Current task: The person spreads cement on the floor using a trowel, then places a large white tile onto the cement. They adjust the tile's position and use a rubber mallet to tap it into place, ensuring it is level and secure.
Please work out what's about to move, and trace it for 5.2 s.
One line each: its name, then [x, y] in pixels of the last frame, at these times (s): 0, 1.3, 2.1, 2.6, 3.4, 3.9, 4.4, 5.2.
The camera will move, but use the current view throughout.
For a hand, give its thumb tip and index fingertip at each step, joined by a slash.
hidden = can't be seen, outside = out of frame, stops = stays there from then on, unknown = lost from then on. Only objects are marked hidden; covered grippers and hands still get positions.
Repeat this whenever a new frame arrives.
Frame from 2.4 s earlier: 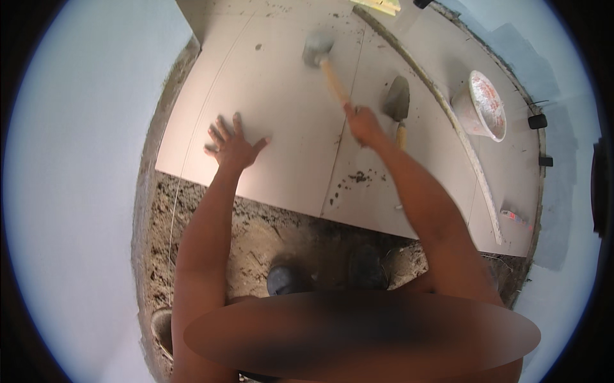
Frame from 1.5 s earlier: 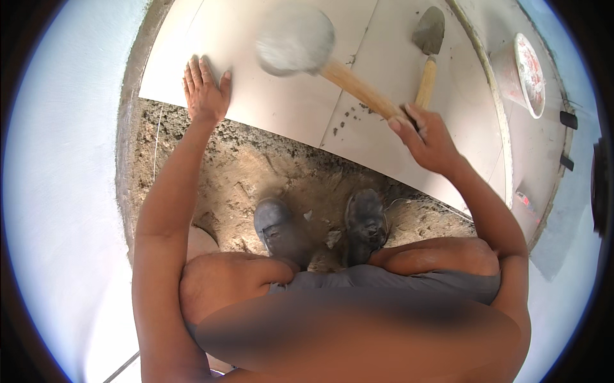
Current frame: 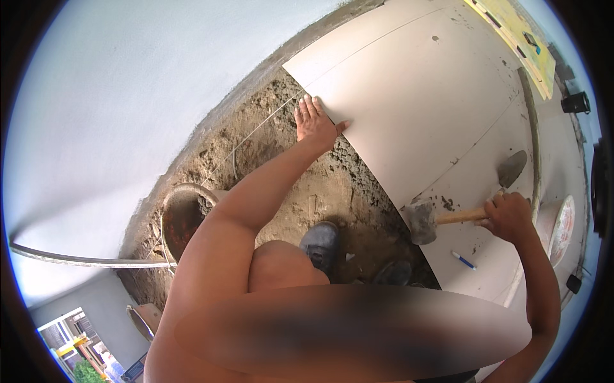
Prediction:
rubber mallet with wooden handle: [443, 219] [436, 130] [397, 67] [415, 102] [470, 47] [449, 8] [429, 26] outside
right hand: [479, 226]/[493, 210] [447, 194]/[445, 203] [421, 134]/[425, 153] [434, 142]/[434, 154] [474, 94]/[468, 116] [456, 58]/[453, 78] [441, 49]/[441, 69] [444, 33]/[441, 51]

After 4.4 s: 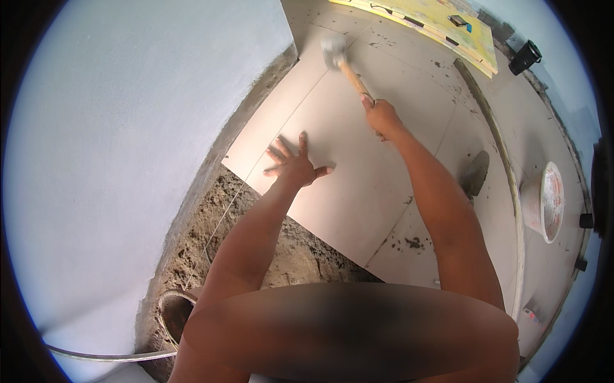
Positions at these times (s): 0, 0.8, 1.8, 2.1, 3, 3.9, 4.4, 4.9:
rubber mallet with wooden handle: [344, 68] [345, 29] [394, 182] [355, 146] [306, 107] [328, 106] [345, 42] [335, 46]
left hand: [335, 172]/[304, 134] [335, 173]/[303, 135] [324, 218]/[292, 169] [317, 214]/[285, 169] [324, 198]/[285, 159] [325, 179]/[286, 147] unknown
right hand: [363, 89]/[371, 107] [360, 69]/[366, 88] [410, 242]/[419, 246] [394, 211]/[401, 219] [343, 144]/[358, 162] [351, 130]/[361, 152] [355, 90]/[364, 111] [355, 87]/[364, 108]

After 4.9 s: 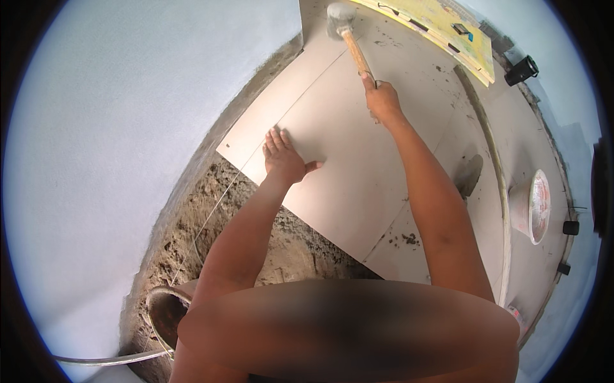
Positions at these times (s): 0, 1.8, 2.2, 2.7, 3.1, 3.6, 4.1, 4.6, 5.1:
rubber mallet with wooden handle: [349, 40] [336, 129] [305, 120] [316, 122] [380, 171] [384, 213] [404, 187] [404, 197] [346, 226]
left hand: [322, 166]/[282, 132] [335, 200]/[296, 163] [333, 201]/[294, 166] [335, 197]/[298, 162] [333, 196]/[298, 160] [338, 226]/[313, 172] [334, 223]/[311, 169] [335, 223]/[311, 168] [281, 176]/[259, 153]
right hand: [364, 82]/[370, 105] [364, 163]/[371, 178] [340, 169]/[353, 185] [342, 172]/[354, 185] [397, 218]/[407, 230] [409, 257]/[416, 265] [421, 249]/[422, 260] [420, 243]/[420, 255] [389, 257]/[402, 246]

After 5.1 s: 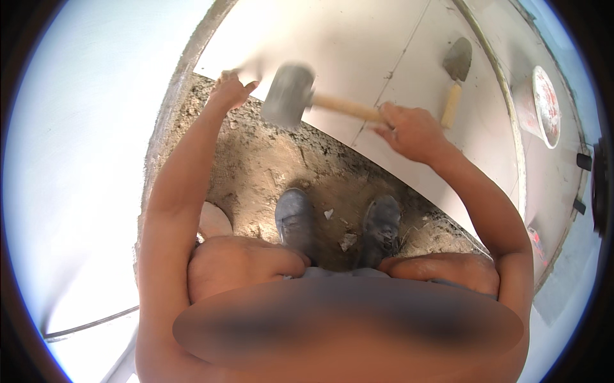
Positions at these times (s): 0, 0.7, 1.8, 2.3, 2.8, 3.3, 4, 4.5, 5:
rubber mallet with wooden handle: [319, 101] [245, 162] [243, 157] [276, 126] [262, 135] [306, 36] [273, 47] outside outside
left hand: [257, 83]/[234, 70] [233, 63]/[224, 74] [211, 63]/[205, 75] [214, 65]/[206, 74] [212, 67]/[201, 77] [215, 64]/[205, 73] [228, 69]/[212, 68] [301, 74]/[274, 31] [304, 69]/[276, 31]
right hand: [373, 130]/[388, 120] [291, 140]/[302, 123] [289, 139]/[299, 123] [312, 135]/[328, 120] [312, 139]/[329, 128] [356, 77]/[378, 83] [333, 89]/[346, 96] [399, 24]/[404, 44] outside/[402, 21]

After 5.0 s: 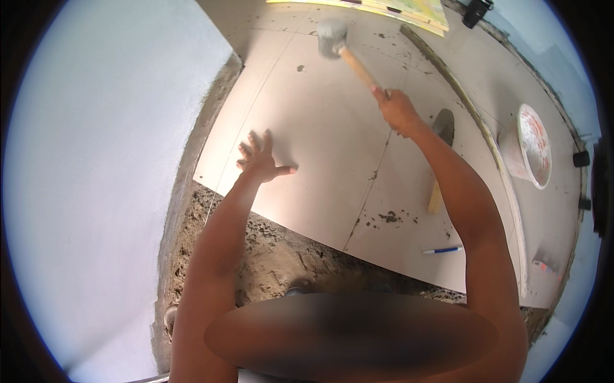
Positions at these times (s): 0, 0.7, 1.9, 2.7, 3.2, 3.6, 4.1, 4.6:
rubber mallet with wooden handle: [346, 56] [321, 37] [328, 74] [358, 72] [346, 142] [314, 118] [248, 103] [242, 96]
left hand: [298, 172]/[267, 131] [301, 170]/[272, 130] [305, 168]/[277, 126] [296, 174]/[268, 133] [299, 208]/[268, 160] [302, 198]/[266, 157] [308, 192]/[265, 166] [292, 190]/[251, 164]
right hand: [374, 86]/[385, 108] [347, 71]/[358, 96] [349, 102]/[360, 121] [381, 104]/[392, 129] [387, 187]/[398, 197] [361, 164]/[377, 177] [297, 138]/[315, 152] [287, 149]/[309, 166]

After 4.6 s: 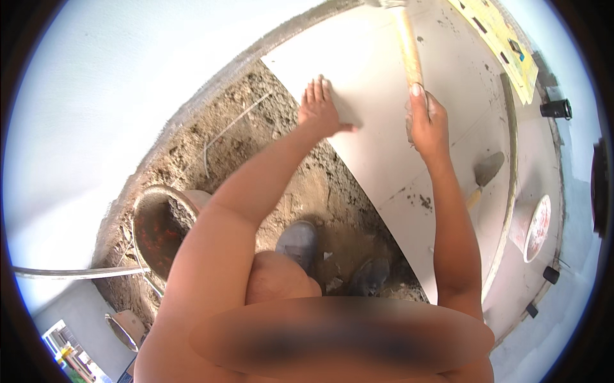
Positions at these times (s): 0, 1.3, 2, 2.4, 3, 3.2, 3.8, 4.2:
rubber mallet with wooden handle: [402, 23] [412, 157] [429, 120] [451, 90] [477, 47] [453, 19] [423, 18] [423, 2]
right hand: [411, 91]/[409, 117] [422, 199]/[421, 213] [438, 157]/[434, 175] [448, 133]/[440, 157] [464, 86]/[455, 105] [454, 58]/[448, 82] [436, 50]/[438, 71] [436, 38]/[435, 60]

